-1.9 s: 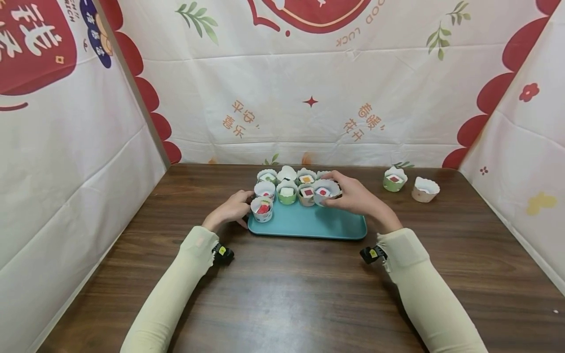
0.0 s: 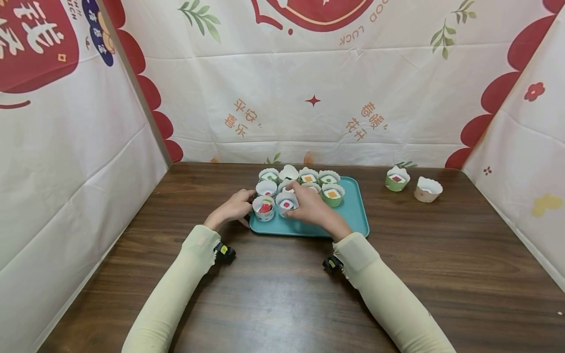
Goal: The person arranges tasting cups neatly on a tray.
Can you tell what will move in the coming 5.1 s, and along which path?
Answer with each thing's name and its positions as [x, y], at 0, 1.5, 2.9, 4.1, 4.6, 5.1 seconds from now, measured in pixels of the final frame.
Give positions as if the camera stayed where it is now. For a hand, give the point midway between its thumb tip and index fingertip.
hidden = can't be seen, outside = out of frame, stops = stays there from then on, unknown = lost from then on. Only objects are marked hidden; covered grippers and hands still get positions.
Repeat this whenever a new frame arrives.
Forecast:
right hand: [294, 201] [295, 203] [315, 197] [377, 179] [412, 170] [438, 176]

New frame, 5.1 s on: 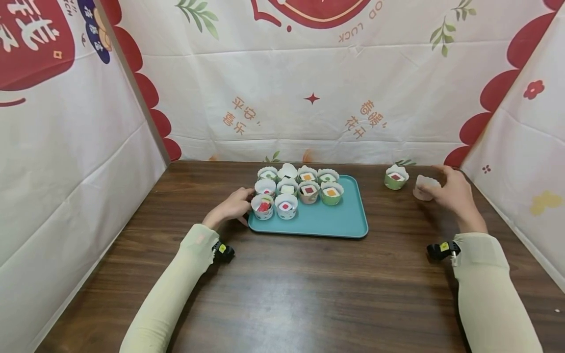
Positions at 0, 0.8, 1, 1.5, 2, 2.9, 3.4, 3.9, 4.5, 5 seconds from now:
beige paper cup with red-topped dessert: [426, 187] [427, 190] [427, 191] [429, 188] [424, 181] [387, 178] [369, 182] [351, 189] [330, 196] [312, 201]
right hand: [437, 174] [440, 184] [440, 185] [441, 183] [432, 178] [396, 175] [376, 180] [356, 188] [335, 194] [318, 199]

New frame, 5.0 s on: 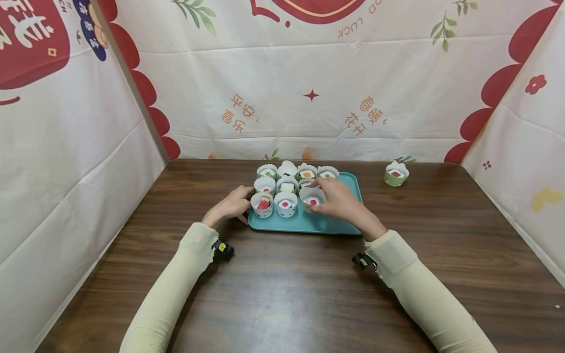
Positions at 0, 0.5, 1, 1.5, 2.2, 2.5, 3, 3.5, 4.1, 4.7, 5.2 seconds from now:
right hand: [318, 197] [317, 199] [318, 200] [320, 199] [328, 190] [350, 174] [397, 153] [404, 164] [404, 170] stops

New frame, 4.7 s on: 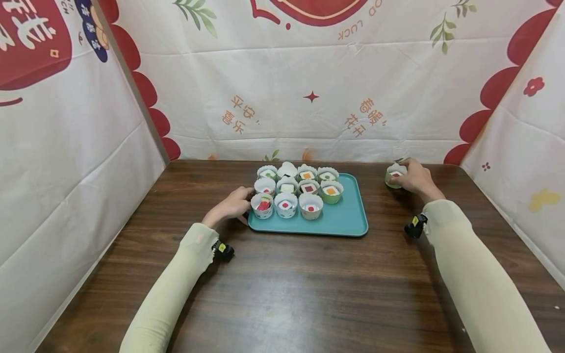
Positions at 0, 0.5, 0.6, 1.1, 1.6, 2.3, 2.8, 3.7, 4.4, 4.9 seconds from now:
green paper cup with dark red-topped dessert: [395, 176] [397, 174] [398, 174] [397, 175] [385, 176] [365, 185] [356, 191] [343, 200] [335, 207] [335, 207]
right hand: [406, 172] [408, 170] [408, 169] [407, 171] [394, 172] [372, 182] [363, 188] [348, 197] [340, 204] [340, 205]

